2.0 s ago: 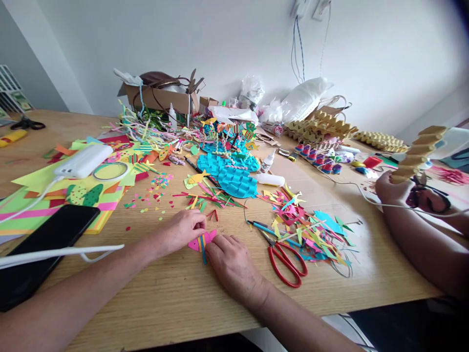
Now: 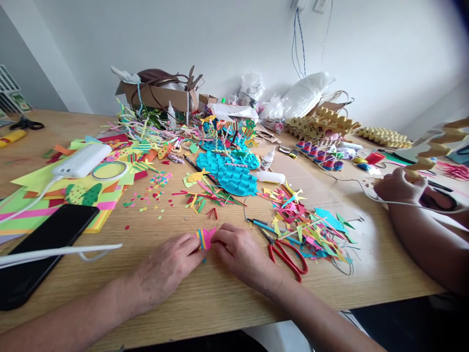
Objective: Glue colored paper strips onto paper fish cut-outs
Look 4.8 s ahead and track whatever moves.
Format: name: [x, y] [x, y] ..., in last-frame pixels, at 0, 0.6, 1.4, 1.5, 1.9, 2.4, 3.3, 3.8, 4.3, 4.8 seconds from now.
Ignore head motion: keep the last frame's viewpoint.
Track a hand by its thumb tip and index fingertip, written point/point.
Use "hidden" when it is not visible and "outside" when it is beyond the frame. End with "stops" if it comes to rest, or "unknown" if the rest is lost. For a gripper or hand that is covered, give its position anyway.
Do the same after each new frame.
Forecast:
left hand: [198, 258]/[207, 259] [193, 258]/[208, 253] [187, 262]/[203, 263] [187, 263]/[203, 264] [183, 265]/[202, 264] [182, 265]/[206, 262] [193, 264]/[212, 259] [180, 226]/[203, 226] [192, 211]/[201, 214] [191, 213]/[202, 214]
right hand: [217, 242]/[210, 247] [214, 242]/[205, 249] [215, 243]/[204, 250] [215, 243]/[205, 250] [216, 242]/[205, 248] [213, 235]/[206, 243] [211, 217]/[204, 220] [237, 232]/[232, 236] [243, 255]/[239, 261] [280, 220]/[273, 222]

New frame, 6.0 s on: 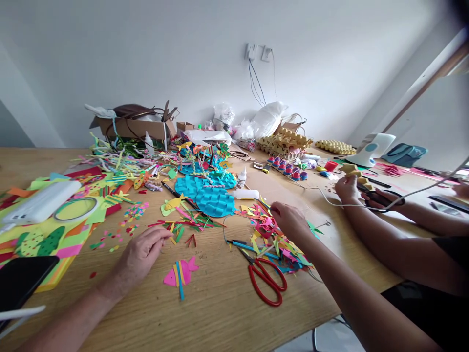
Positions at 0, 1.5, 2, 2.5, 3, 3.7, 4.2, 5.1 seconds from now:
red-handled scissors: [262, 274] [255, 272] [258, 279] [243, 269] [242, 265] [237, 294] [234, 292] [233, 290]
blue paper strip: hidden [199, 254] [197, 252] [213, 252] [218, 246] [205, 232] [205, 234] [206, 236]
left hand: [163, 238]/[172, 237] [205, 248]/[196, 259] [205, 247]/[192, 260] [220, 248]/[207, 261] [224, 262]/[218, 267] [216, 246]/[214, 254] [218, 249]/[216, 256] [217, 252]/[217, 257]
right hand: [272, 211]/[268, 213] [259, 273]/[257, 279] [263, 284]/[260, 274] [225, 273]/[233, 266] [223, 263]/[235, 260] [227, 287]/[235, 301] [224, 281]/[233, 297] [223, 285]/[235, 300]

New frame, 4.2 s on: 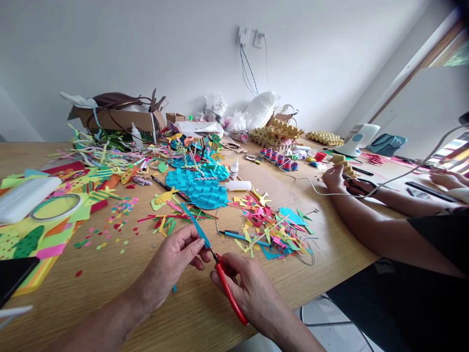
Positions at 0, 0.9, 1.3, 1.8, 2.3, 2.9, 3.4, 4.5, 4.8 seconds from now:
blue paper strip: [196, 226] [196, 227] [197, 229] [197, 231] [198, 233] [199, 235] [199, 237] [205, 245] [206, 246]
left hand: [209, 240]/[207, 247] [208, 242]/[208, 248] [208, 243]/[208, 250] [209, 245]/[207, 252] [211, 246]/[207, 255] [211, 248]/[208, 257] [212, 247]/[207, 258] [213, 250]/[208, 263] [216, 250]/[210, 264]

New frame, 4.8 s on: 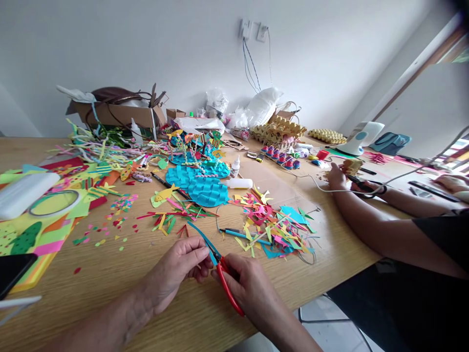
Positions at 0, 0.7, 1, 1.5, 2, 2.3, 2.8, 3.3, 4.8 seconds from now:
red-handled scissors: [224, 276] [227, 276] [227, 276] [229, 276] [231, 275] [234, 271] [238, 270] [237, 269] [268, 261]
blue paper strip: [207, 244] [212, 252] [213, 255] [214, 257] [215, 255] [219, 255] [218, 246] [221, 242] [196, 228]
left hand: [217, 249]/[211, 262] [218, 251]/[214, 263] [219, 253]/[216, 264] [220, 255]/[217, 267] [221, 255]/[215, 268] [227, 253]/[218, 266] [214, 233]/[213, 235] [215, 239]/[210, 247] [201, 231]/[199, 231]
right hand: [219, 268]/[229, 283] [223, 269]/[230, 283] [223, 268]/[231, 282] [224, 268]/[233, 283] [227, 266]/[237, 282] [229, 261]/[237, 278] [234, 266]/[241, 276] [238, 266]/[242, 272] [246, 233]/[238, 227]

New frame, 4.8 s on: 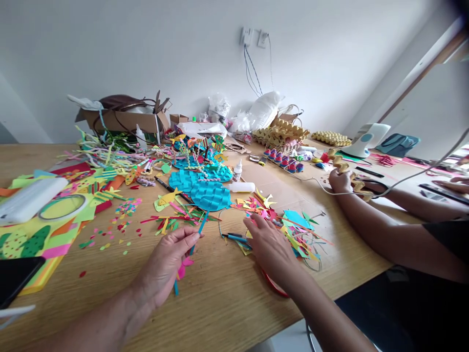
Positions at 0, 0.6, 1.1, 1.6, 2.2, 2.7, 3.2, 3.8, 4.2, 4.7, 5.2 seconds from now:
blue paper strip: [198, 233] [198, 246] [192, 256] [190, 261] [179, 264] [179, 266] stops
left hand: [204, 236]/[201, 236] [203, 237]/[200, 240] [197, 238]/[193, 241] [193, 248]/[188, 255] [177, 249]/[175, 256] stops
right hand: [248, 238]/[241, 232] [197, 263]/[201, 272] [211, 265]/[203, 262] [199, 274]/[189, 278] [184, 283]/[179, 289] [185, 286]/[178, 292] stops

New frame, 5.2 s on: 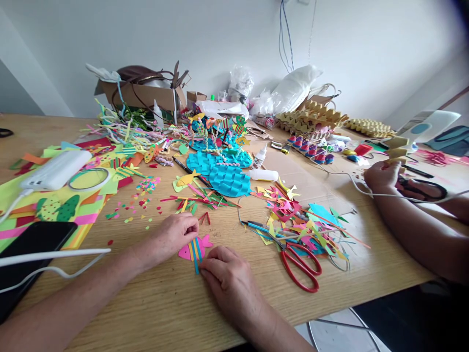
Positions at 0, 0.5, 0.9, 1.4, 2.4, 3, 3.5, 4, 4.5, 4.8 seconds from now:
blue paper strip: [199, 249] [198, 249] [199, 253] [199, 248] [197, 251] [197, 251] [197, 252] [197, 254] [200, 259] [200, 259]
left hand: [194, 231]/[194, 238] [192, 232]/[194, 237] [192, 229]/[196, 234] [195, 271]/[207, 274] [196, 293]/[209, 279] [196, 289]/[209, 279] [198, 295]/[209, 282] [198, 296]/[210, 288] [178, 304]/[205, 294] [166, 255]/[189, 253]
right hand: [204, 269]/[196, 271] [205, 271]/[196, 272] [205, 294]/[200, 289] [217, 248]/[207, 251] [202, 237]/[195, 244] [202, 237]/[195, 242] [204, 245]/[198, 251] [204, 244]/[197, 250] [214, 238]/[210, 242] [225, 274]/[217, 273]

